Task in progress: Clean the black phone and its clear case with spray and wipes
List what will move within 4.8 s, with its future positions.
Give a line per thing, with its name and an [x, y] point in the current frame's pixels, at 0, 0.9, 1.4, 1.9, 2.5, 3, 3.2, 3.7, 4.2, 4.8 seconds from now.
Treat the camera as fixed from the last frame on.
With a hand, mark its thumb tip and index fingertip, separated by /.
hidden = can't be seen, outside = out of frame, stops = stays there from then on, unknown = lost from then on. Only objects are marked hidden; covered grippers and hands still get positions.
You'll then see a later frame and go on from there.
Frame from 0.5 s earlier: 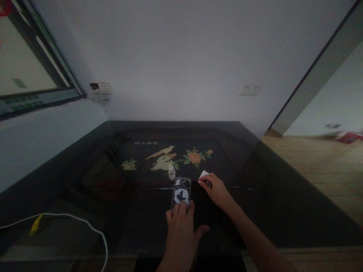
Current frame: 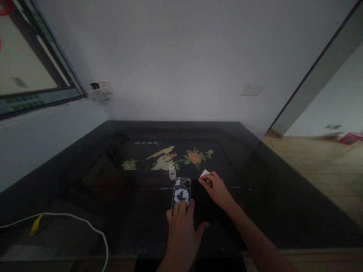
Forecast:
small clear spray bottle: [172, 173] [172, 174] [178, 174] [179, 177] [178, 177] [172, 173] [168, 173] stops
white spray cap with tube: [171, 166] [172, 168] [180, 168] [183, 169] [182, 169] [199, 156] [206, 156] [218, 158] [227, 156] [217, 160]
left hand: [203, 220]/[195, 201] [179, 175]/[177, 170] [185, 175]/[183, 170] [185, 179]/[185, 171] [185, 179]/[185, 172] [180, 173]/[178, 171] [175, 172]/[173, 171] [173, 165]/[164, 158] [208, 178]/[203, 171] [205, 170]/[205, 167]
right hand: [201, 180]/[199, 181] [210, 175]/[210, 176] [194, 171]/[196, 167] [180, 173]/[179, 167] [180, 172]/[179, 165] [196, 158]/[198, 153] [205, 157]/[207, 152] [215, 158]/[216, 156] [228, 155]/[227, 153] [217, 159]/[216, 158]

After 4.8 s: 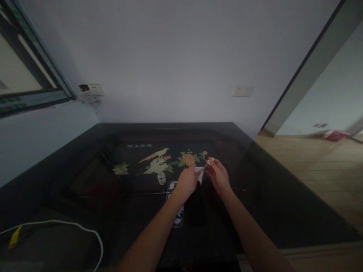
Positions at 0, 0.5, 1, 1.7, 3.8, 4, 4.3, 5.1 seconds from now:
white wipe: [199, 174] [196, 182] [193, 184] [192, 186] hidden [185, 196] [186, 190] [192, 181]
white spray cap with tube: [209, 162] [208, 162] [203, 166] [203, 167] [160, 171] stops
left hand: [198, 172]/[198, 168] [195, 177]/[196, 176] [190, 178]/[192, 178] [191, 178]/[191, 180] unknown
right hand: [210, 160]/[209, 160] [208, 161]/[208, 159] [206, 162]/[204, 160] [204, 164]/[202, 162] [155, 177]/[157, 173] [154, 172]/[157, 170] [185, 159]/[184, 162] [196, 177]/[199, 183]

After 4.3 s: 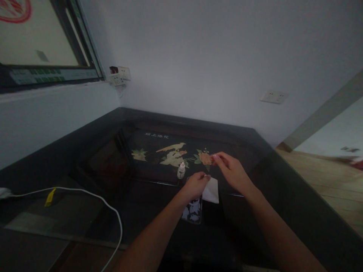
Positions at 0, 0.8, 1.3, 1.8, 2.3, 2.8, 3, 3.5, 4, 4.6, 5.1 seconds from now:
clear patterned phone case: [193, 206] [193, 206] [193, 200] [204, 193] [206, 194] [203, 190] [204, 191] [205, 195] [205, 195] [201, 196] [202, 198]
white wipe: [211, 190] [216, 183] [217, 182] [226, 173] [205, 184] [205, 204] [206, 205] [238, 167] [206, 191] [230, 172] [211, 176]
left hand: [211, 177]/[209, 181] [204, 179]/[201, 184] [185, 191]/[183, 193] [202, 181]/[201, 177] [201, 182]/[198, 178] [199, 180]/[194, 178] [199, 181]/[195, 178] [202, 183]/[199, 180] [201, 184]/[199, 180] [205, 182]/[204, 186] [202, 180]/[214, 190]
right hand: [213, 158]/[210, 161] [221, 178]/[220, 185] [221, 178]/[221, 183] [232, 176]/[230, 176] [210, 195]/[204, 190] [210, 212]/[208, 211] [212, 215]/[210, 212] [243, 172]/[240, 169] [211, 198]/[206, 193] [238, 171]/[235, 171] [216, 187]/[213, 180]

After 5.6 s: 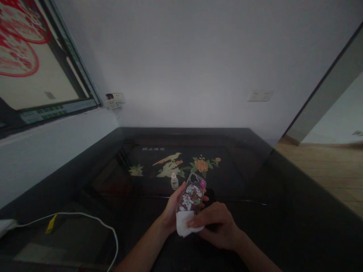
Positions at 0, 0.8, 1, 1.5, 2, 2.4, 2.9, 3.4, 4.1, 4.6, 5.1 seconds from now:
black smartphone: [211, 213] [211, 213] [211, 213] [211, 213] [211, 213] [211, 213] [211, 213] [211, 213] [211, 213] [211, 213] [215, 206]
clear patterned phone case: [192, 199] [191, 202] [191, 199] [192, 196] [193, 200] [190, 198] [191, 198] [190, 205] [187, 206] [187, 207] [186, 215]
white wipe: [187, 224] [201, 182] [192, 202] [193, 216] [211, 177] [195, 199] [199, 207] [219, 178] [218, 180] [219, 179] [224, 176]
left hand: [187, 183]/[203, 191] [187, 184]/[201, 190] [187, 183]/[201, 188] [186, 184]/[200, 186] [193, 189]/[197, 192] [187, 186]/[195, 190] [186, 184]/[195, 182] [197, 200]/[189, 196] [194, 200]/[180, 195] [197, 199]/[181, 194] [222, 207]/[205, 197]
right hand: [195, 230]/[190, 225] [205, 193]/[202, 186] [199, 216]/[192, 210] [200, 213]/[200, 211] [215, 182]/[215, 179] [201, 208]/[197, 203] [204, 203]/[204, 200] [225, 176]/[225, 175] [224, 176]/[224, 176] [225, 175]/[224, 175] [230, 174]/[228, 172]

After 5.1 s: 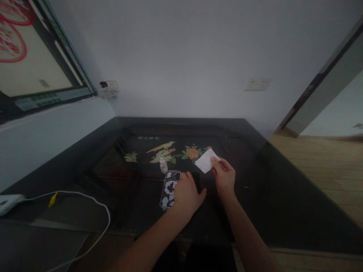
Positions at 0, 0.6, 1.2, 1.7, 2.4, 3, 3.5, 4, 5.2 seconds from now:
black smartphone: [195, 185] [195, 185] [192, 185] [192, 177] [186, 172] [187, 172] [182, 166] [187, 170] [188, 182]
white wipe: [207, 161] [205, 162] [213, 159] [201, 157] [198, 167] [193, 159] [190, 181] [215, 156] [196, 161]
left hand: [204, 189]/[190, 180] [203, 188]/[188, 180] [199, 178]/[189, 183] [198, 175]/[193, 174] [188, 165]/[191, 169] [184, 163]/[195, 167] [177, 158]/[191, 160] [181, 160]/[195, 163] [184, 161]/[199, 167]
right hand: [212, 159]/[212, 158] [211, 159]/[211, 158] [217, 158]/[219, 159] [205, 162]/[203, 159] [203, 167]/[201, 166] [197, 170]/[193, 161] [199, 174]/[196, 175] [223, 160]/[221, 159] [202, 163]/[199, 161]

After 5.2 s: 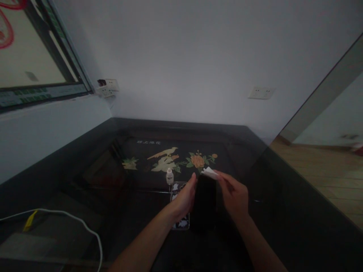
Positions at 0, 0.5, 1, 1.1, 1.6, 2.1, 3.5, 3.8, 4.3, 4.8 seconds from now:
white wipe: [210, 173] [197, 188] [197, 218] [201, 215] [204, 177] [206, 217] [195, 217] [199, 215] [222, 209] [228, 212]
left hand: [198, 174]/[214, 179] [187, 169]/[212, 181] [185, 167]/[204, 171] [185, 167]/[204, 171] [188, 168]/[207, 171] [185, 167]/[206, 172] [188, 168]/[208, 179] [187, 168]/[207, 179] [189, 168]/[207, 175] [197, 173]/[210, 182]
right hand: [218, 176]/[214, 173] [203, 199]/[194, 193] [208, 228]/[198, 222] [215, 219]/[205, 213] [210, 186]/[204, 179] [212, 238]/[204, 231] [204, 235]/[194, 232] [209, 234]/[198, 228] [232, 222]/[225, 218] [221, 194]/[219, 201]

